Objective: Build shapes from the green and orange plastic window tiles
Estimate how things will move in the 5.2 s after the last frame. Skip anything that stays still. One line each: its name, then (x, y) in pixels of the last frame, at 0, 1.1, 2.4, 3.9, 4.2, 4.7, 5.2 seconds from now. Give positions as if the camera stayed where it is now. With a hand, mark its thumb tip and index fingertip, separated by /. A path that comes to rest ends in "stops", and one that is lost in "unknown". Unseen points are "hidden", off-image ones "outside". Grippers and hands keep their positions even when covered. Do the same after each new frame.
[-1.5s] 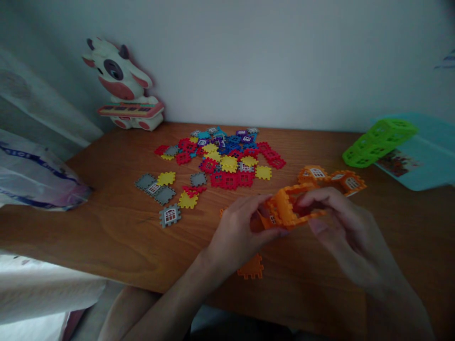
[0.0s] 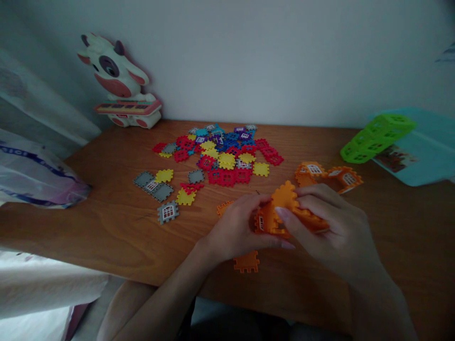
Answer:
orange tile tower with plain upper panels: (282, 212) (285, 208) (280, 214) (273, 210) (286, 207) (277, 208) (281, 208)
left hand: (288, 246)/(275, 202) (291, 244)/(274, 204) (283, 237)/(274, 187) (275, 231)/(267, 178) (276, 228)/(267, 182) (273, 226)/(268, 179) (272, 216)/(273, 178)
right hand: (282, 210)/(292, 216) (293, 208)/(304, 222) (304, 222)/(298, 210) (277, 219)/(282, 211) (308, 210)/(311, 207) (294, 210)/(293, 206) (294, 211)/(294, 208)

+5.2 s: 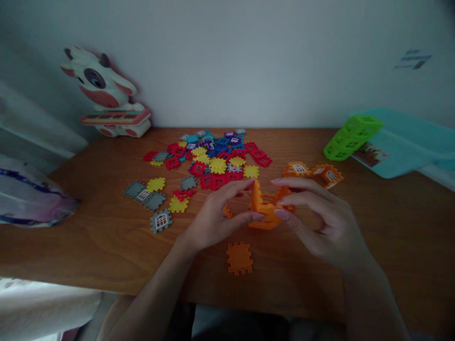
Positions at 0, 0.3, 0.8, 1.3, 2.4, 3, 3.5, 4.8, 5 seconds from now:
left hand: (260, 217)/(259, 181) (260, 219)/(259, 184) (262, 219)/(260, 180) (270, 228)/(261, 194) (270, 228)/(262, 187) (260, 228)/(263, 196) (260, 230)/(264, 197) (259, 224)/(260, 190) (261, 224)/(259, 191)
right hand: (278, 210)/(277, 208) (278, 211)/(276, 209) (274, 212)/(275, 205) (275, 209)/(273, 205) (272, 204)/(268, 199) (270, 201)/(268, 195) (268, 201)/(264, 201) (278, 187)/(273, 175) (284, 207)/(286, 193)

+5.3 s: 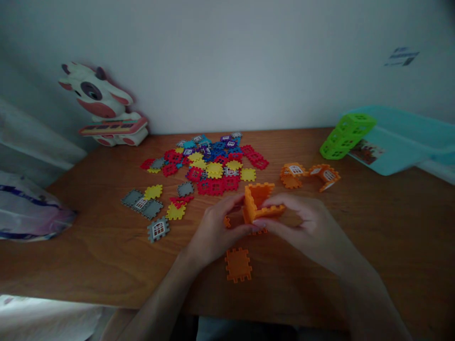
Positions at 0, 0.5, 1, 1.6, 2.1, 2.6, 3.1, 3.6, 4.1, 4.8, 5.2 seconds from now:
orange tile tower with plain upper panels: (259, 208) (259, 208) (250, 205) (250, 205) (250, 205) (250, 205) (253, 206) (244, 202) (243, 199) stops
orange U-shaped window tile section: (293, 175) (293, 175) (293, 175) (293, 175) (294, 169) (290, 178) (291, 191) (287, 207) (289, 205) (293, 197) (283, 166)
left hand: (258, 226)/(254, 195) (257, 224)/(254, 192) (233, 205)/(236, 197) (226, 205)/(224, 195) (227, 224)/(225, 207) (227, 218)/(229, 196) (256, 231)/(241, 189) (238, 216)/(235, 189) (248, 219)/(231, 178) (255, 218)/(233, 179) (239, 218)/(232, 175)
right hand: (258, 219)/(259, 212) (257, 221)/(258, 210) (280, 193)/(278, 193) (295, 181)/(301, 180) (283, 170)/(298, 159) (287, 170)/(295, 170) (293, 173)/(287, 182) (281, 192)/(275, 194) (275, 216)/(288, 206) (282, 189)/(290, 196) (282, 158)/(290, 170)

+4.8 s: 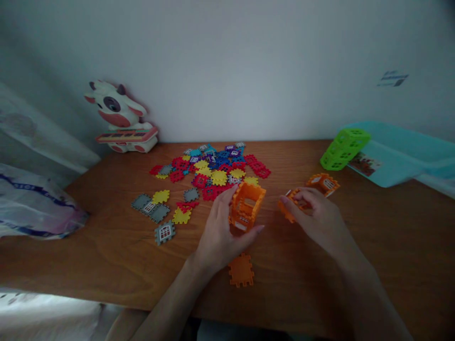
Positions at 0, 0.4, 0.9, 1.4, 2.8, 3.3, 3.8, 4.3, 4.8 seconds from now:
orange tile tower with plain upper panels: (245, 207) (244, 206) (244, 205) (243, 203) (239, 218) stops
orange U-shaped window tile section: (293, 205) (284, 175) (279, 182) (290, 185) (284, 211) (277, 215) stops
left hand: (257, 224)/(237, 187) (243, 223)/(237, 182) (250, 228)/(246, 182) (253, 222)/(244, 192) (252, 227)/(244, 222) (254, 226)/(253, 215) (253, 231)/(255, 219) stops
right hand: (283, 197)/(291, 205) (282, 169)/(289, 180) (286, 177)/(287, 187) (298, 180)/(297, 188) (282, 211)/(284, 213) (275, 216)/(278, 211) (267, 209)/(268, 214) (265, 211)/(267, 214) (264, 211)/(266, 214)

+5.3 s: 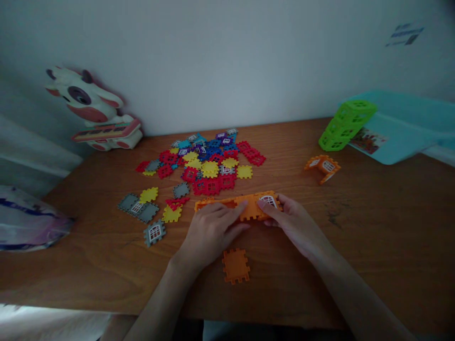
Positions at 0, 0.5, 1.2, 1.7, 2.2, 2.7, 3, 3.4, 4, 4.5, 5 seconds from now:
orange tile tower with plain upper panels: (230, 208) (233, 211) (230, 212) (226, 214) (228, 215) (230, 215) (231, 216) (230, 215) (222, 216) (222, 220) (224, 222)
orange U-shaped window tile section: (268, 206) (267, 207) (266, 207) (260, 209) (266, 212) (268, 214) (269, 215) (265, 210) (260, 207) (257, 216) (263, 218)
left hand: (248, 226)/(246, 203) (241, 225)/(234, 196) (250, 230)/(235, 203) (253, 226)/(243, 198) (255, 227)/(245, 199) (257, 230)/(249, 200) (258, 233)/(251, 203) (259, 231)/(251, 201) (249, 233)/(238, 197) (246, 236)/(237, 205) (249, 237)/(242, 206)
right hand: (255, 200)/(257, 202) (256, 200)/(256, 203) (267, 210)/(260, 210) (263, 205)/(263, 217) (263, 199)/(263, 207) (254, 204)/(255, 208) (252, 207)/(256, 208) (252, 204)/(255, 202) (252, 225)/(254, 223) (257, 217)/(254, 200) (253, 210)/(247, 203)

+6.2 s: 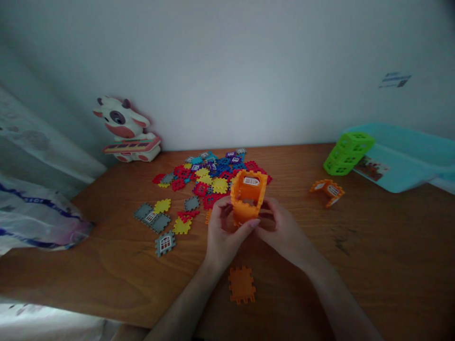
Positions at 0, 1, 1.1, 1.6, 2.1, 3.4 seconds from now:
orange tile tower with plain upper panels: (245, 215) (253, 204) (252, 203) (248, 204) (247, 205) (237, 227)
orange U-shaped window tile section: (250, 191) (249, 185) (249, 185) (243, 186) (242, 185) (269, 225)
orange U-shaped window tile section: (328, 190) (327, 190) (321, 193) (308, 211) (301, 215) (313, 203)
left hand: (255, 220)/(236, 202) (260, 217)/(244, 200) (260, 218)/(242, 201) (250, 217)/(238, 199) (248, 223)/(234, 197) (235, 234)/(237, 211)
right hand: (249, 222)/(250, 202) (321, 194)/(325, 192) (318, 194)/(321, 196) (305, 206)/(311, 191) (304, 209)/(298, 198) (316, 202)/(310, 194)

